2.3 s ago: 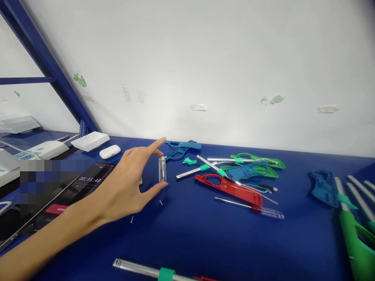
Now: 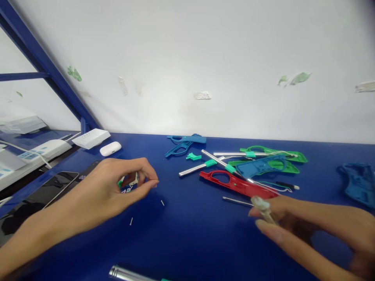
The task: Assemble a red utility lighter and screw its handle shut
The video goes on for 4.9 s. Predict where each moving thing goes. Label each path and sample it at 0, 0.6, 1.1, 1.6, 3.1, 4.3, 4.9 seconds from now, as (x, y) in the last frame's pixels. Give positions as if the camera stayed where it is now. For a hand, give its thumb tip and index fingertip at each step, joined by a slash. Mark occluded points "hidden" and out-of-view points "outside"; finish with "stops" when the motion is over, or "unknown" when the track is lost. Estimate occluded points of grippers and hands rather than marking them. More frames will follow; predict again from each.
clear lighter fuel tank: hidden hidden (250, 242) (253, 248) (246, 252) (250, 250) (248, 256)
tiny white nozzle piece: (156, 185) (219, 202) (225, 223) (230, 237) (231, 254) hidden hidden
left hand: (151, 180)/(152, 183) (219, 202)/(221, 209) (231, 222)/(223, 223) (234, 236)/(206, 224) (232, 252)/(193, 226) (244, 255)/(245, 246) (244, 267)/(245, 251)

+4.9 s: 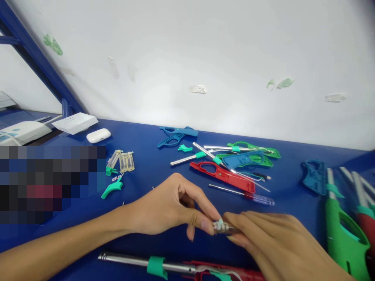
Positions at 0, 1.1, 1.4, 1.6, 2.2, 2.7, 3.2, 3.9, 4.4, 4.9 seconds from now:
clear lighter fuel tank: (224, 228) (260, 199) (269, 191) (273, 191) (269, 191) (267, 192) (264, 193) (273, 238) (260, 242) (259, 243)
open red lighter body with metal barrel: (205, 271) (205, 271) outside outside (267, 271) (269, 277) (263, 261) (249, 265) (246, 268) (247, 269)
left hand: (221, 235)/(223, 224) (233, 238)/(240, 258) (216, 268)/(230, 273) (216, 263)/(229, 269) (221, 270)/(233, 266) (217, 250)/(230, 254) (216, 251)/(226, 264) (233, 244)/(231, 254) (231, 242)/(233, 256) (232, 243)/(236, 260)
right hand: (248, 238)/(225, 226) (270, 210)/(267, 218) (279, 199)/(273, 207) (284, 200)/(278, 208) (282, 201)/(267, 201) (277, 199)/(266, 200) (273, 201)/(264, 203) (274, 229)/(261, 232) (262, 248)/(249, 241) (261, 249)/(249, 243)

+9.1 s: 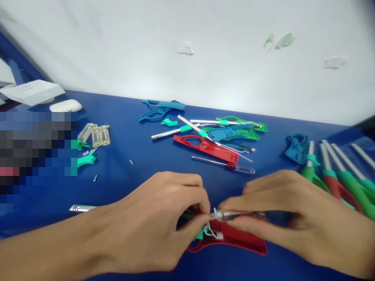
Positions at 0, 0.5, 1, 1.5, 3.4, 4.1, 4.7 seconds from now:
clear lighter fuel tank: (239, 215) (240, 215) (240, 214) (239, 216) hidden (241, 223) (240, 224)
left hand: (203, 214)/(202, 231) (201, 214)/(200, 230) (201, 210)/(200, 228) (203, 214)/(200, 233) (211, 243)/(202, 227) (211, 245)/(203, 225) (192, 221)/(188, 229)
right hand: (232, 231)/(216, 214) (233, 235)/(213, 217) (237, 241)/(217, 216) (236, 244)/(214, 218) unknown

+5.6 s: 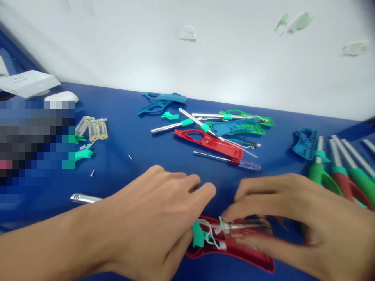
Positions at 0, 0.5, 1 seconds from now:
clear lighter fuel tank: (245, 227) (244, 240) (239, 244)
open red lighter body with metal barrel: (217, 240) (216, 246) (215, 249)
left hand: (182, 223)/(191, 222) (184, 224)/(199, 217) (184, 226)/(198, 216)
right hand: (237, 246)/(221, 224) (238, 255)/(230, 230) (239, 261)/(227, 241)

